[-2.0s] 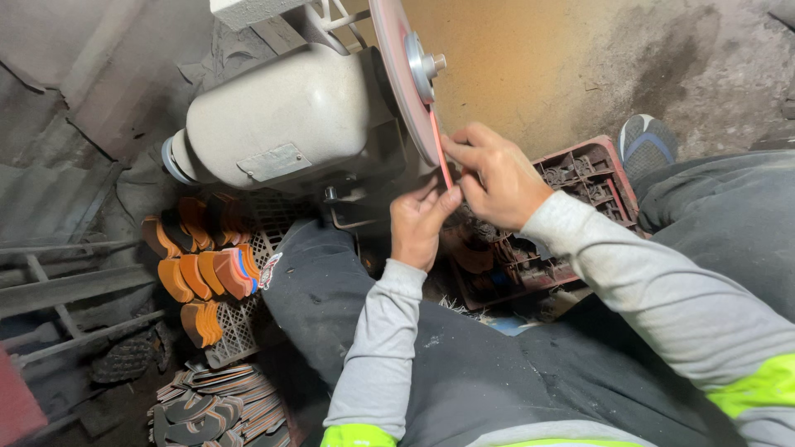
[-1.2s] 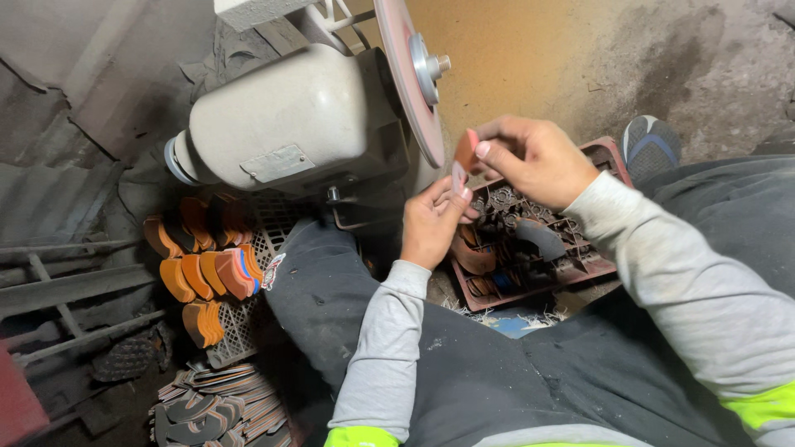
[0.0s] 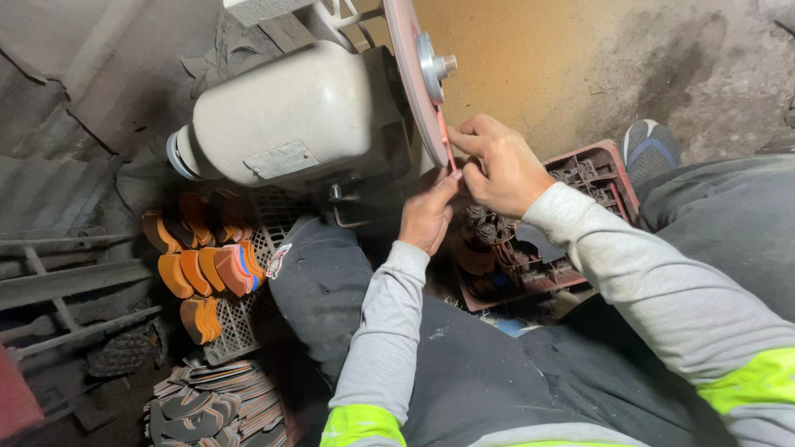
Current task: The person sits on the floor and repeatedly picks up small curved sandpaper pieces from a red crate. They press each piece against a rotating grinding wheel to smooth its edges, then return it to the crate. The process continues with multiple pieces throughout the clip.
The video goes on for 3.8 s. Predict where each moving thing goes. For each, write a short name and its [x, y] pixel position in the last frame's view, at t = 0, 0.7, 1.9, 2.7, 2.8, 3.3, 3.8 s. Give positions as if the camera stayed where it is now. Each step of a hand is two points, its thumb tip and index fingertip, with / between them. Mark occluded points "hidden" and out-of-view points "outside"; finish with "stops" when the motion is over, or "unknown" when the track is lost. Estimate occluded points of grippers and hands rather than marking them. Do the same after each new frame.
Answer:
curved pink and orange sandpaper piece: [446, 140] [447, 140] [442, 150] [442, 140] [438, 137] [472, 196] [456, 153]
left hand: [452, 180]/[461, 167] [453, 179]/[463, 165] [455, 190]/[461, 171] [451, 175]/[461, 163] [449, 172]/[459, 158] [460, 203]/[452, 177] [472, 191]/[462, 166]
right hand: [470, 162]/[444, 129] [468, 170]/[443, 132] [464, 189]/[438, 150] [466, 166]/[441, 124] [465, 163]/[437, 123] [494, 191]/[490, 184] [477, 169]/[463, 144]

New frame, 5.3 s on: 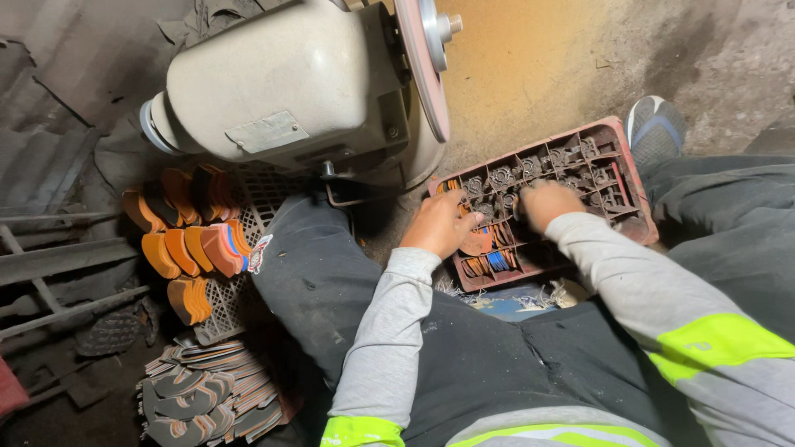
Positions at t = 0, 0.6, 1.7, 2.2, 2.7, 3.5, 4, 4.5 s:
curved pink and orange sandpaper piece: [476, 241] hidden [455, 114] [470, 137] [455, 138] [464, 151] [455, 111] [477, 154]
left hand: [480, 217]/[463, 194] [467, 205]/[454, 186] [465, 155]/[465, 130] [471, 177]/[463, 154] [471, 177]/[471, 160] [476, 185]/[471, 169] [463, 152]/[463, 131] [481, 195]/[472, 175]
right hand: [533, 210]/[528, 203] [463, 243]/[462, 223] [472, 132]/[452, 97] [489, 162]/[470, 127] [485, 165]/[454, 121] [492, 170]/[465, 140] [476, 135]/[451, 82] [496, 185]/[472, 164]

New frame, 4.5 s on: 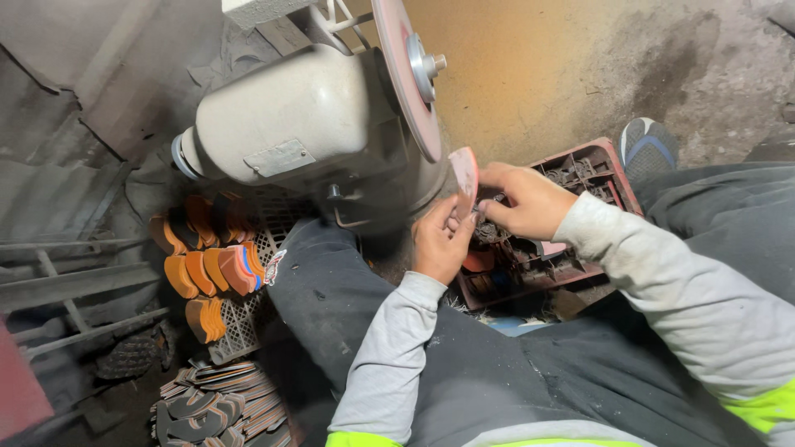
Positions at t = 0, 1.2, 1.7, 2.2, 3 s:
curved pink and orange sandpaper piece: [465, 180] [474, 189] [445, 146] [440, 148] [446, 165]
left hand: [473, 217]/[464, 198] [476, 218]/[447, 205] [460, 184]/[464, 163] [453, 189]/[461, 174] [460, 201]/[467, 182]
right hand: [483, 208]/[461, 189] [493, 181]/[485, 162] [470, 161]/[448, 129] [470, 173]/[439, 136] [474, 190]/[441, 154]

